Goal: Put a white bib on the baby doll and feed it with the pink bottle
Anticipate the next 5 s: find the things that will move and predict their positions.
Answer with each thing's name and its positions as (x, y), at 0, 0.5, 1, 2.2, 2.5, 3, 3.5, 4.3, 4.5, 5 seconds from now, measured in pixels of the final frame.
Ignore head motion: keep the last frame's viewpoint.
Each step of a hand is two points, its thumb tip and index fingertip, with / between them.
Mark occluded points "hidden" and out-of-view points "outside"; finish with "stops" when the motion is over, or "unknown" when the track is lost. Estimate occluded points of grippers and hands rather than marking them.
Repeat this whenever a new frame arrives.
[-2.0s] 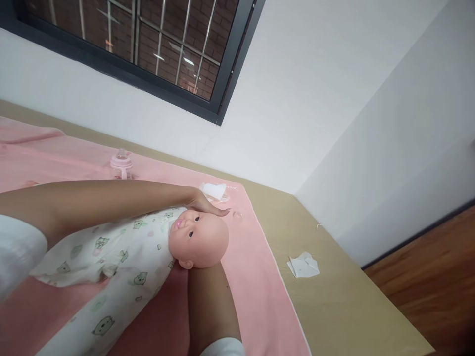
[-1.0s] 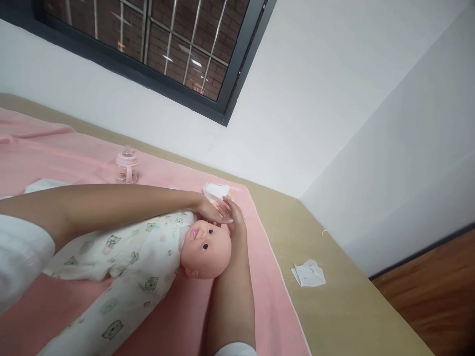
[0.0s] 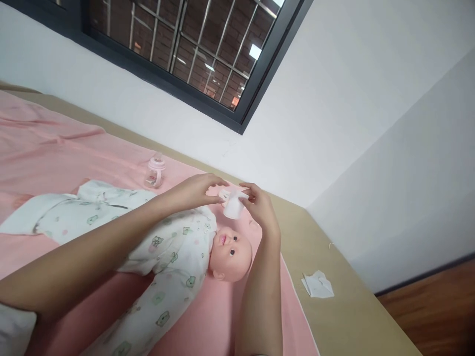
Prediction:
white tissue: (233, 204) (215, 200) (218, 195) (214, 246) (213, 247) (216, 230) (221, 227) (223, 224) (224, 233) (225, 231)
left hand: (224, 198)/(227, 187) (212, 206)/(203, 202) (224, 196)/(225, 194) (218, 239)/(211, 233) (216, 237)/(211, 234) (212, 230)/(210, 227) (213, 227)/(212, 229) (217, 223)/(214, 227) (220, 230)/(215, 231) (217, 229)/(214, 228)
right hand: (243, 198)/(238, 185) (230, 192)/(223, 180) (225, 189)/(235, 162) (240, 213)/(241, 208) stops

